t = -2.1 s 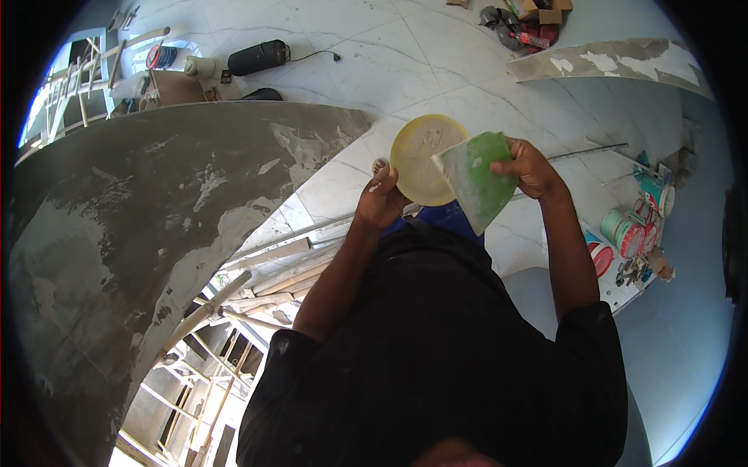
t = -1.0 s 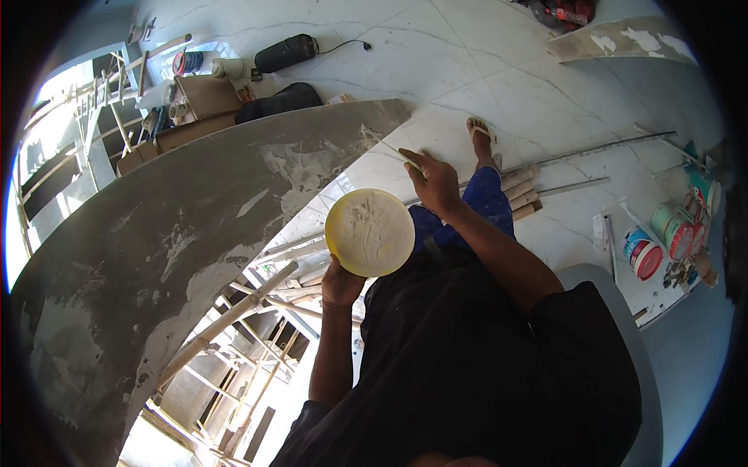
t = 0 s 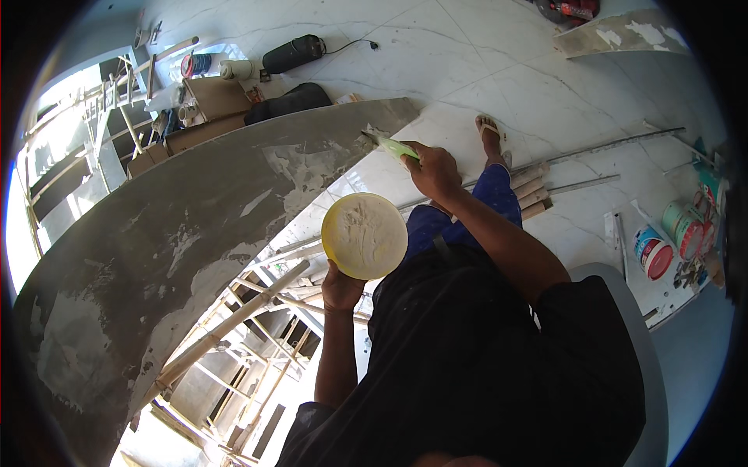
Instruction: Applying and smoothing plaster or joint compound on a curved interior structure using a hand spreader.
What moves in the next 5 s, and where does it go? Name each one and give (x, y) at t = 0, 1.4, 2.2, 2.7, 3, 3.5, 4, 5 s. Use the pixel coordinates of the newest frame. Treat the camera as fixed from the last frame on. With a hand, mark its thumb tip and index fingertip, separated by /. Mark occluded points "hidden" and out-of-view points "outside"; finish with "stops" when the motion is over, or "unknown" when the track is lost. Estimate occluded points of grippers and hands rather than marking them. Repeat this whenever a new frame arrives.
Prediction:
yellow bowl of plaster: hidden (363, 232) (367, 234) (378, 226) (386, 221) (399, 212) (441, 183) (444, 172)
green plastic spreader: (394, 146) (404, 153) (396, 169) (400, 164) (406, 148) (468, 174) (459, 175) (460, 175)
right hand: (403, 156)/(401, 144) (409, 161)/(403, 148) (414, 182)/(402, 166) (417, 171)/(408, 161) (415, 150)/(417, 139) (483, 182)/(488, 166) (486, 190)/(475, 181) (479, 195)/(473, 178)

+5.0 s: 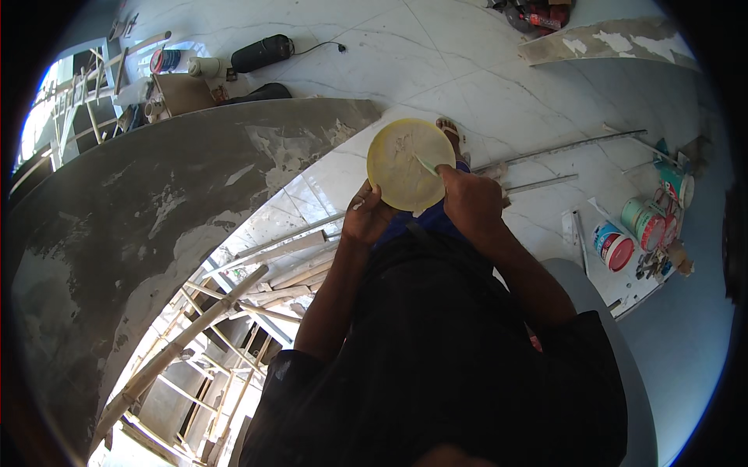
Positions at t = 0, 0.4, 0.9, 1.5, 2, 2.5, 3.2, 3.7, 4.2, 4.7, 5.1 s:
yellow bowl of plaster: (411, 165) (413, 161) (406, 163) (336, 219) (328, 232) stops
green plastic spreader: (428, 167) (429, 148) (419, 186) (383, 147) (362, 164) (364, 146) (366, 145) (371, 152) (364, 150) (377, 140) (353, 148)
left hand: (378, 184)/(390, 166) (380, 181)/(393, 164) (370, 185)/(382, 166) (304, 241)/(322, 220) (298, 257)/(314, 236) (295, 254)/(311, 232) stops
right hand: (446, 185)/(441, 170) (449, 165)/(445, 152) (439, 198)/(439, 185) (390, 153)/(388, 138) (379, 184)/(364, 164) (371, 150)/(374, 139) (373, 158)/(379, 149) (381, 157)/(386, 149) (372, 153)/(371, 143) (386, 148)/(385, 140) (369, 165)/(365, 151)

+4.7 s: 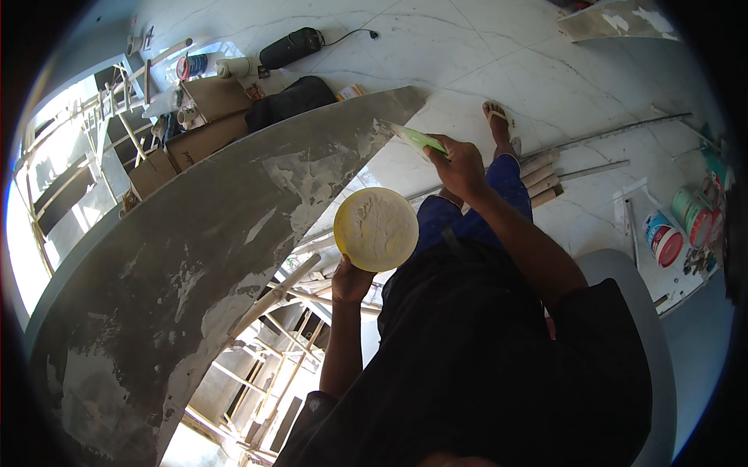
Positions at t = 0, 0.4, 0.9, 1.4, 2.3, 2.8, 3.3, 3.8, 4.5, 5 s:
yellow bowl of plaster: (376, 230) (375, 231) (375, 228) (377, 229) (378, 226) (380, 226) (394, 213) (452, 176) (456, 165) (451, 164)
green plastic spreader: (418, 140) (393, 152) (407, 126) (405, 136) (401, 136) (411, 120) (439, 134) (475, 165) (503, 158) (475, 152)
left hand: (343, 254)/(360, 231) (342, 256)/(360, 233) (341, 252)/(360, 229) (343, 252)/(361, 230) (344, 248)/(362, 227) (346, 249)/(364, 227) (359, 235)/(377, 214) (413, 195)/(430, 176) (419, 187)/(433, 167) (416, 185)/(429, 167)
right hand: (428, 149)/(427, 139) (411, 169)/(405, 154) (414, 142)/(417, 128) (412, 137)/(413, 126) (409, 151)/(411, 137) (419, 124)/(424, 111) (447, 132)/(455, 122) (497, 182)/(492, 171) (513, 173)/(515, 163) (494, 166)/(491, 152)

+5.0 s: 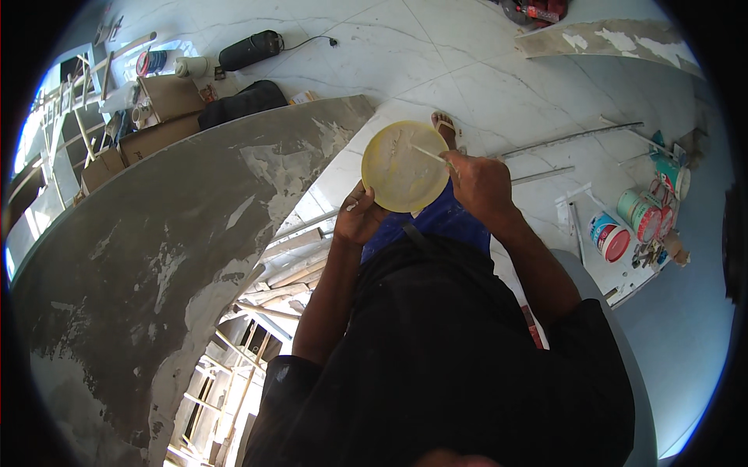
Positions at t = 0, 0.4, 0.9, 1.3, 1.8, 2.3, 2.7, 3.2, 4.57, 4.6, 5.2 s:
yellow bowl of plaster: (407, 167) (391, 175) (335, 222) (336, 231) (336, 225) (337, 227) (341, 222) (345, 225) (348, 222) (348, 223) (338, 228)
green plastic spreader: (431, 155) (445, 186) (396, 144) (374, 144) (372, 151) (365, 148) (380, 145) (381, 145) (367, 135) (367, 137) (377, 147)
left hand: (372, 187)/(384, 170) (357, 192)/(373, 177) (304, 241)/(318, 222) (307, 252)/(320, 234) (304, 243)/(318, 226) (306, 246)/(321, 228) (311, 241)/(324, 224) (314, 242)/(328, 225) (315, 238)/(330, 222) (316, 239)/(330, 222) (306, 246)/(318, 230)
right hand: (449, 168)/(447, 156) (452, 177)/(446, 169) (397, 138)/(399, 129) (380, 156)/(379, 142) (390, 166)/(380, 152) (377, 164)/(366, 148) (387, 154)/(385, 141) (388, 146)/(385, 135) (374, 142)/(375, 133) (373, 144)/(374, 135) (390, 146)/(390, 146)

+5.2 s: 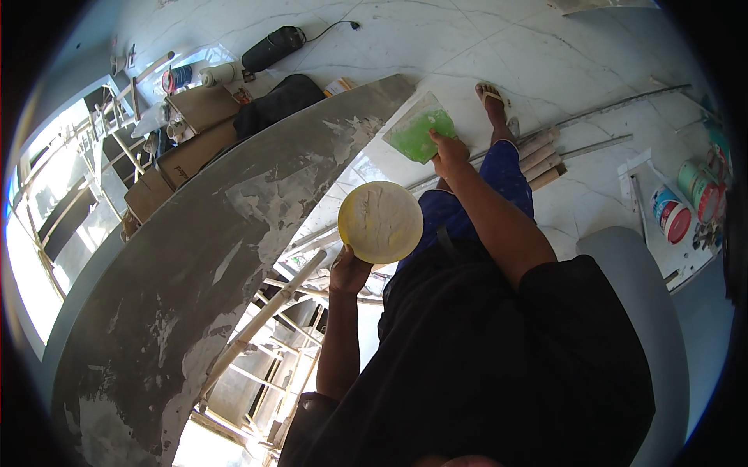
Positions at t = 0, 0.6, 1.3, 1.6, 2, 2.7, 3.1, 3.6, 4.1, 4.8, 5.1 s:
yellow bowl of plaster: (381, 222) (382, 220) (388, 217) (386, 217) (388, 216) (392, 215) (402, 201) (447, 172) (451, 168) (446, 173) (420, 187)
green plastic spreader: (418, 130) (422, 119) (429, 114) (426, 114) (396, 111) (419, 127) (444, 136) (457, 148) (451, 159) (475, 166) (477, 145)
left hand: (348, 243)/(362, 224) (349, 240)/(365, 220) (354, 239)/(371, 219) (352, 238)/(368, 218) (353, 237)/(370, 217) (359, 236)/(375, 216) (368, 223)/(384, 203) (407, 187)/(426, 173) (412, 182)/(431, 171) (408, 184)/(425, 173) (385, 205)/(401, 188)
right hand: (431, 128)/(433, 127) (434, 125)/(437, 121) (439, 111)/(441, 105) (436, 115)/(440, 111) (406, 119)/(405, 109) (428, 138)/(429, 128) (454, 139)/(458, 132) (481, 164)/(476, 158) (483, 170)/(474, 165) (485, 161)/(486, 150) (483, 135)/(482, 124)

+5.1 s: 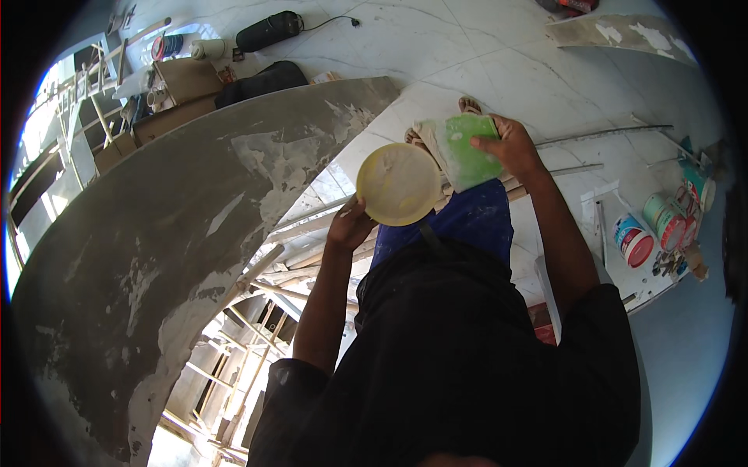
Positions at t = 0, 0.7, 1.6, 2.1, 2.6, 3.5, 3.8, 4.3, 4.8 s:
yellow bowl of plaster: (399, 184) (364, 213) (364, 212) (363, 209) (363, 208) (366, 204) stops
green plastic spreader: (463, 149) (392, 129) (392, 118) (403, 122) (396, 122) (392, 120) (375, 116) (370, 121) (391, 133)
left hand: (362, 198)/(378, 184) (330, 231)/(346, 214) (330, 227)/(345, 213) (329, 224)/(345, 210) (328, 223)/(345, 209) (331, 218)/(347, 203) unknown
right hand: (471, 140)/(470, 131) (402, 140)/(399, 128) (400, 124)/(403, 113) (409, 126)/(414, 115) (403, 126)/(408, 115) (403, 129)/(407, 117) (388, 133)/(384, 118) (385, 141)/(382, 125) (410, 148)/(402, 137)

